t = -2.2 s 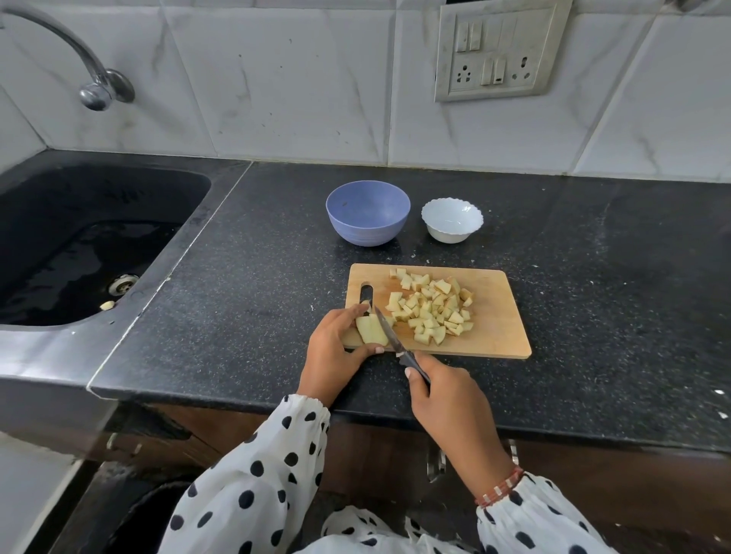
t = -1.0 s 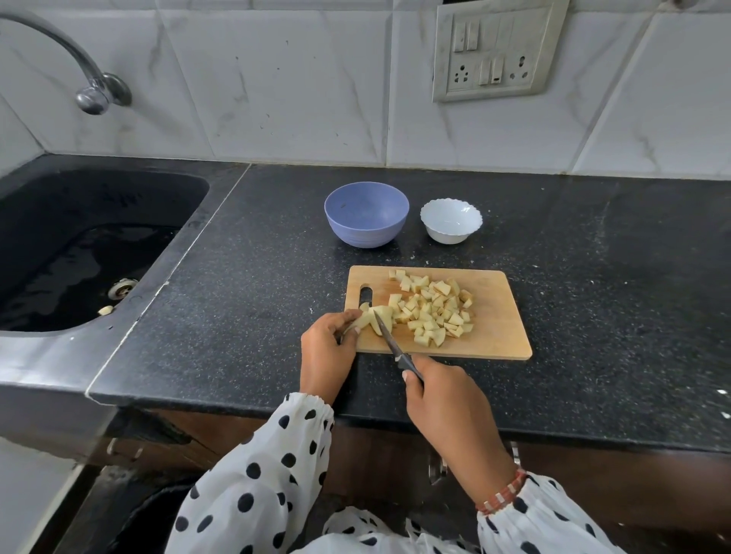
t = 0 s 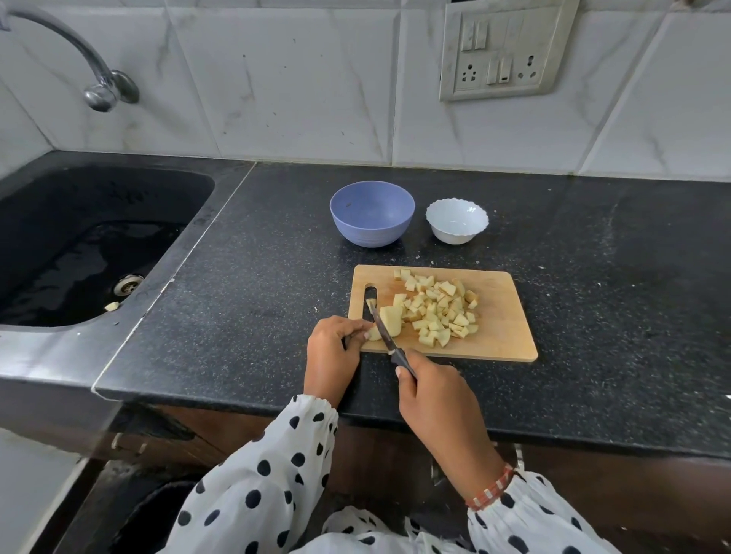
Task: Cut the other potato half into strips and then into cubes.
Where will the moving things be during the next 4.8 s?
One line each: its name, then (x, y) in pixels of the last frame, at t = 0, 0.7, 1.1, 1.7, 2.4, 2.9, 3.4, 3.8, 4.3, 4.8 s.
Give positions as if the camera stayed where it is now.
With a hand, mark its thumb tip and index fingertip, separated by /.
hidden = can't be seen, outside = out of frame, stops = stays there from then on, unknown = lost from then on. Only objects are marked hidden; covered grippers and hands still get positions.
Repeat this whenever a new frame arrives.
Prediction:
small knife with dark handle: (391, 345) (391, 351) (396, 350) (393, 354) (408, 353) (395, 350) (390, 353) (396, 355) (399, 352) (390, 353)
right hand: (399, 352)/(396, 338) (400, 366)/(401, 329) (406, 357)/(406, 326) (404, 368)/(403, 332) (419, 358)/(414, 331) (403, 354)/(403, 323) (400, 373)/(398, 333) (409, 371)/(407, 331) (410, 361)/(407, 329) (402, 366)/(401, 330)

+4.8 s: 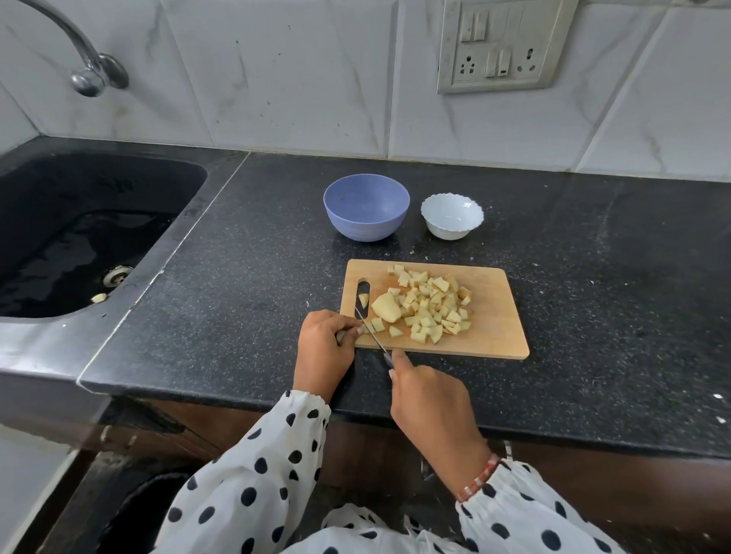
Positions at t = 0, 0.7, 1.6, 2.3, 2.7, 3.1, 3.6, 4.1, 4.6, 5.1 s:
small knife with dark handle: (382, 348) (394, 349) (382, 357) (426, 334) (428, 326) (435, 319) (407, 347) (405, 348) (397, 340) (399, 339)
large peeled potato chunk: (386, 307) (386, 307) (386, 307) (386, 307) (388, 306) (391, 305) (352, 285) (358, 316) (366, 322) (371, 319)
left hand: (357, 331)/(359, 327) (359, 330)/(356, 329) (353, 332)/(354, 327) (369, 329)/(375, 324) (378, 303)/(377, 288) (408, 309)/(386, 273) (368, 290)/(351, 265) (375, 331)/(357, 285) (368, 334)/(361, 301) (365, 323)/(364, 301)
right hand: (393, 362)/(392, 326) (403, 360)/(402, 328) (398, 376)/(392, 334) (437, 343)/(424, 332) (437, 334)/(426, 322) (445, 330)/(435, 316) (415, 358)/(407, 339) (417, 356)/(413, 347) (404, 350)/(397, 336) (405, 347)/(404, 327)

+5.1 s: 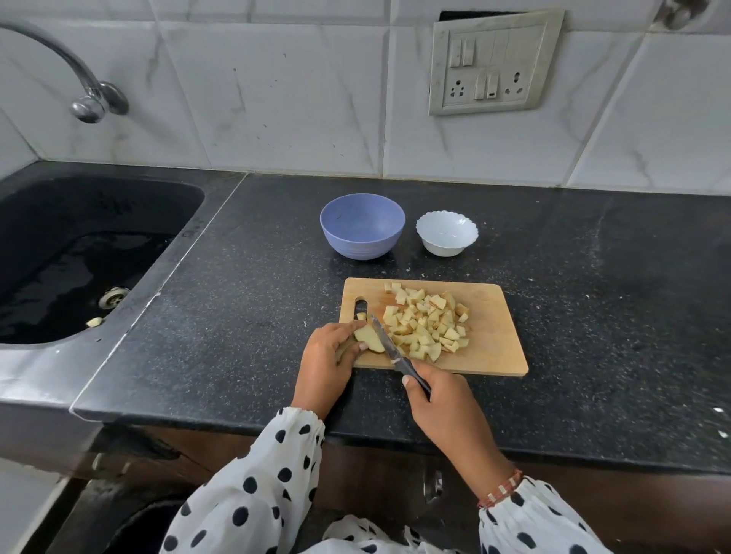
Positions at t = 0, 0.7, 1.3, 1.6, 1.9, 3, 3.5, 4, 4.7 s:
small knife with dark handle: (397, 359) (392, 364) (391, 360) (390, 364) (388, 363) (408, 357) (395, 365) (392, 364) (381, 363)
large peeled potato chunk: (369, 338) (364, 343) (365, 342) (364, 344) (364, 345) (361, 347) (358, 346) (360, 351) (355, 348)
left hand: (363, 342)/(362, 320) (367, 353)/(361, 329) (368, 349)/(360, 329) (369, 351)/(361, 333) (368, 352)/(360, 334) (367, 348)/(361, 332) (356, 352)/(358, 329) (353, 351)/(354, 333) (361, 355)/(356, 338)
right hand: (403, 367)/(403, 346) (398, 371)/(393, 360) (397, 366)/(393, 339) (401, 373)/(397, 339) (398, 371)/(392, 335) (417, 365)/(406, 351) (403, 372)/(401, 352) (400, 374)/(394, 357) (390, 372)/(391, 338)

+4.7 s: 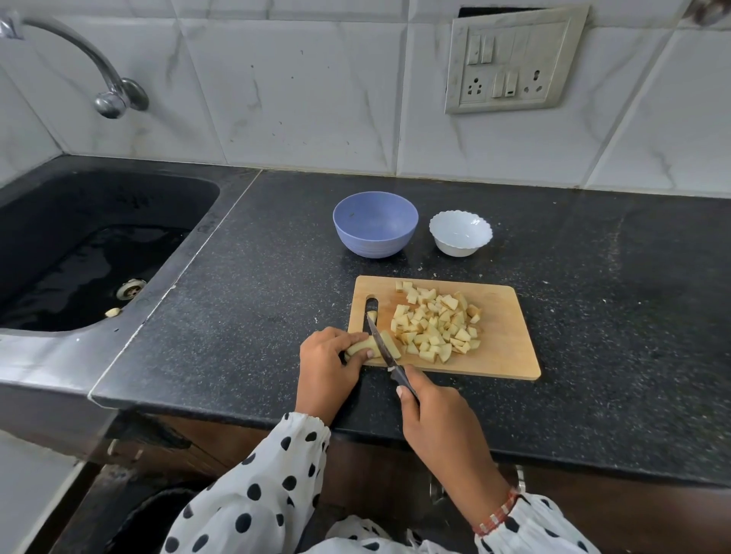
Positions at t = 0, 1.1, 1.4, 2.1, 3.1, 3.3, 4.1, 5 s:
small knife with dark handle: (391, 362) (400, 368) (389, 365) (383, 362) (420, 365) (408, 364) (381, 360) (389, 362)
right hand: (400, 371)/(402, 337) (410, 376)/(410, 344) (400, 373)/(400, 339) (394, 385)/(395, 343) (429, 375)/(411, 372) (417, 372)/(406, 356) (386, 394)/(390, 355) (397, 370)/(399, 345)

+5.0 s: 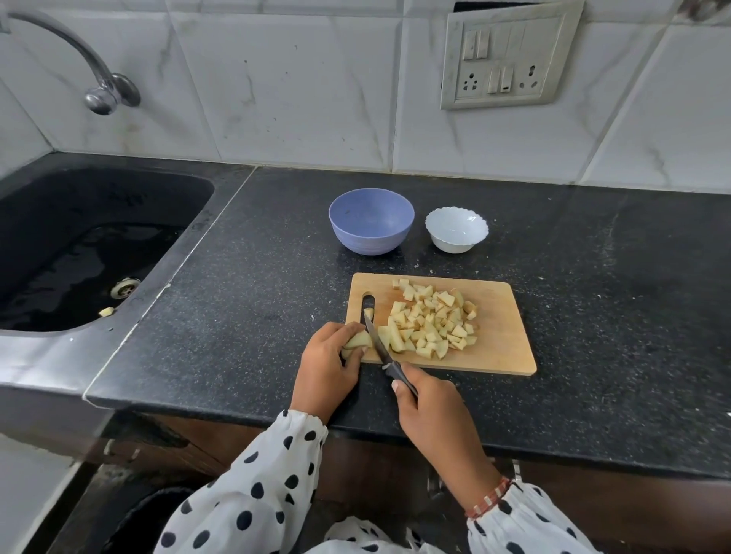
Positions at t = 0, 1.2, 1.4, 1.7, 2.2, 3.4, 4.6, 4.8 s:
small knife with dark handle: (386, 359) (382, 356) (380, 356) (376, 357) (376, 358) (409, 369) (382, 358) (381, 355)
right hand: (394, 367)/(396, 342) (388, 366)/(389, 341) (385, 364)/(389, 337) (382, 368)/(387, 336) (381, 373)/(386, 341) (423, 383)/(398, 388) (390, 367)/(391, 334) (389, 364)/(389, 332)

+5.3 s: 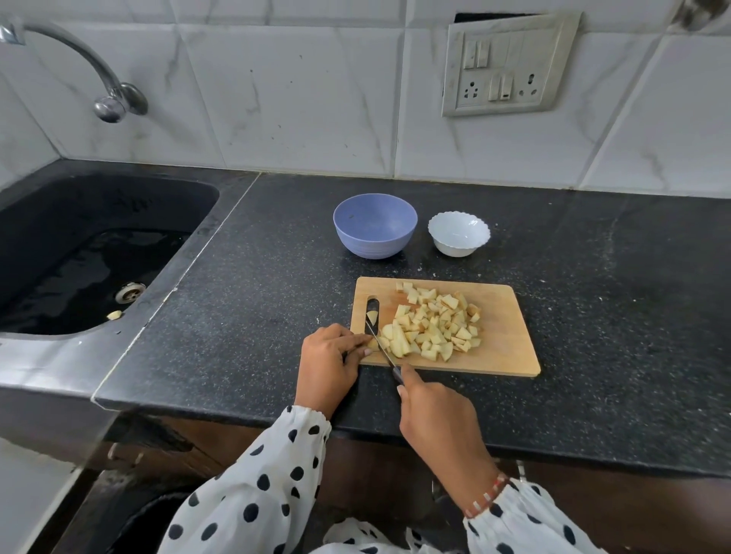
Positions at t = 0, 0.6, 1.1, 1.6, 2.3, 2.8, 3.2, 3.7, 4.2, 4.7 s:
small knife with dark handle: (389, 360) (386, 361) (385, 359) (401, 368) (386, 362) (383, 360) (401, 370) (385, 364) (384, 367) (391, 371)
right hand: (399, 373)/(398, 339) (396, 373)/(397, 339) (393, 376)/(394, 341) (412, 375)/(408, 362) (395, 370)/(395, 341) (392, 376)/(390, 342) (408, 374)/(408, 347) (396, 370)/(395, 338) (394, 377)/(394, 347) (401, 383)/(401, 351)

